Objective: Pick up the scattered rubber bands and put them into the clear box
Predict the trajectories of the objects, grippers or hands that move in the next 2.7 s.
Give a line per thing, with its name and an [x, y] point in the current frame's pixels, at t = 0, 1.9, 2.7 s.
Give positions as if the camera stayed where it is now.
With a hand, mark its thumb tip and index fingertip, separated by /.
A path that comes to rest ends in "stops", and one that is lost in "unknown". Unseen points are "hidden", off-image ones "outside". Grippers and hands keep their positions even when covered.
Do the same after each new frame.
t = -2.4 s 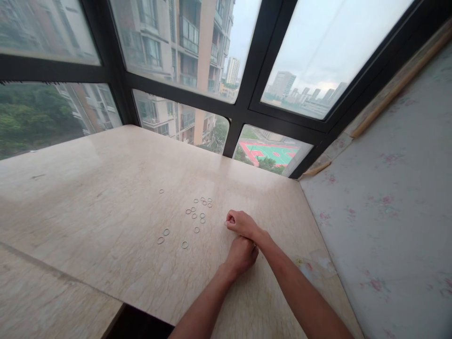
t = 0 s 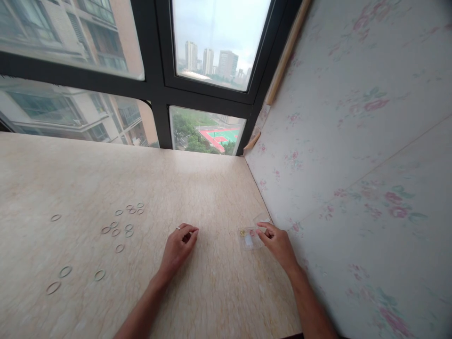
red rubber band: [132, 210] [133, 210] [251, 230]
left hand: [196, 230]/[198, 234] [130, 211]/[132, 214] [248, 230]/[251, 231]

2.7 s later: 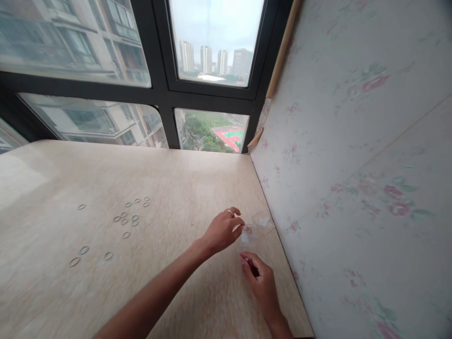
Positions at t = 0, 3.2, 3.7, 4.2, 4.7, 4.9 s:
red rubber band: [117, 219] [149, 218] [209, 221] [251, 224] [245, 230] hidden
left hand: [241, 226]/[244, 227] [180, 232]/[181, 238] [180, 228]/[185, 231] stops
right hand: [244, 260]/[239, 257] [147, 213]/[154, 224] [210, 219]/[210, 223] [251, 224]/[250, 225] [245, 234]/[245, 230] [223, 258]/[221, 252]

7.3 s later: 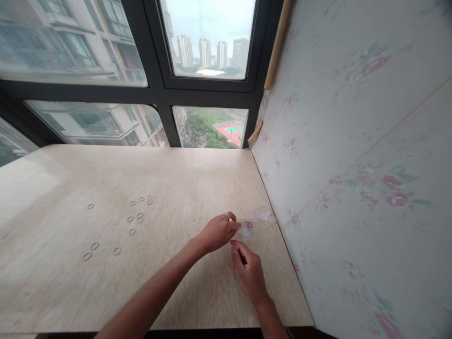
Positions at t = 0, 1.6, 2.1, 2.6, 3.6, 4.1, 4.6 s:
green rubber band: [140, 216] [140, 216] [141, 220] [153, 212] hidden hidden hidden
left hand: [235, 228]/[242, 230] [178, 227]/[184, 223] [185, 232]/[189, 227] unknown
right hand: [234, 249]/[228, 244] [138, 221]/[141, 218] [138, 219]/[141, 222] [149, 213]/[152, 214] [239, 243]/[242, 233] [227, 259]/[228, 252] unknown

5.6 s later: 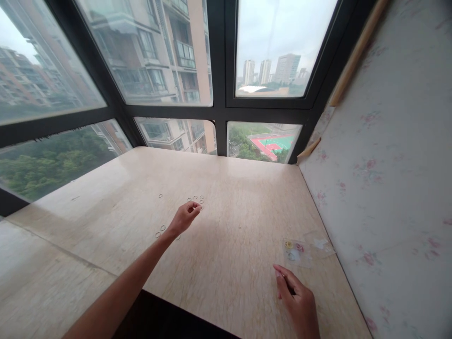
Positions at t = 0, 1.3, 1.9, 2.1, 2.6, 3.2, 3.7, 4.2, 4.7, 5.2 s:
left hand: [201, 207]/[200, 211] [267, 243]/[270, 245] [218, 255]/[222, 255] [204, 253]/[207, 255] [200, 247]/[203, 251] stops

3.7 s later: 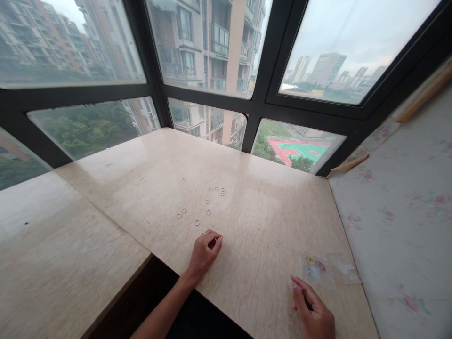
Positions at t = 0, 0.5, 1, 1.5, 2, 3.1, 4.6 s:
left hand: [221, 237]/[222, 242] [219, 237]/[221, 242] [219, 237]/[221, 243] [220, 238]/[222, 242] [211, 231]/[211, 231] [190, 206]/[190, 210] [259, 242]/[262, 242]

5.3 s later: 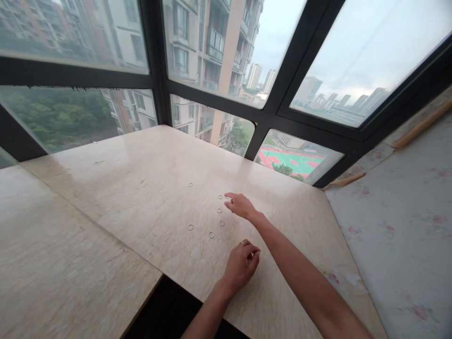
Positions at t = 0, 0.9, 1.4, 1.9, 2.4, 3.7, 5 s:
dark rubber band: [220, 197] [233, 202] [270, 218] [339, 278] hidden hidden hidden
green rubber band: [211, 234] [211, 234] [211, 234] [211, 234] [211, 234] [211, 231] [331, 275]
left hand: [257, 253]/[262, 255] [257, 251]/[262, 252] [259, 248]/[261, 252] [261, 248]/[261, 249] [260, 247]/[260, 249] [213, 233]/[209, 239] [332, 277]/[335, 277]
right hand: [227, 203]/[225, 197] [234, 201]/[231, 203] [274, 218]/[268, 218] [344, 283]/[332, 274] [342, 316]/[328, 300] [324, 320]/[313, 306] [342, 317]/[321, 303]

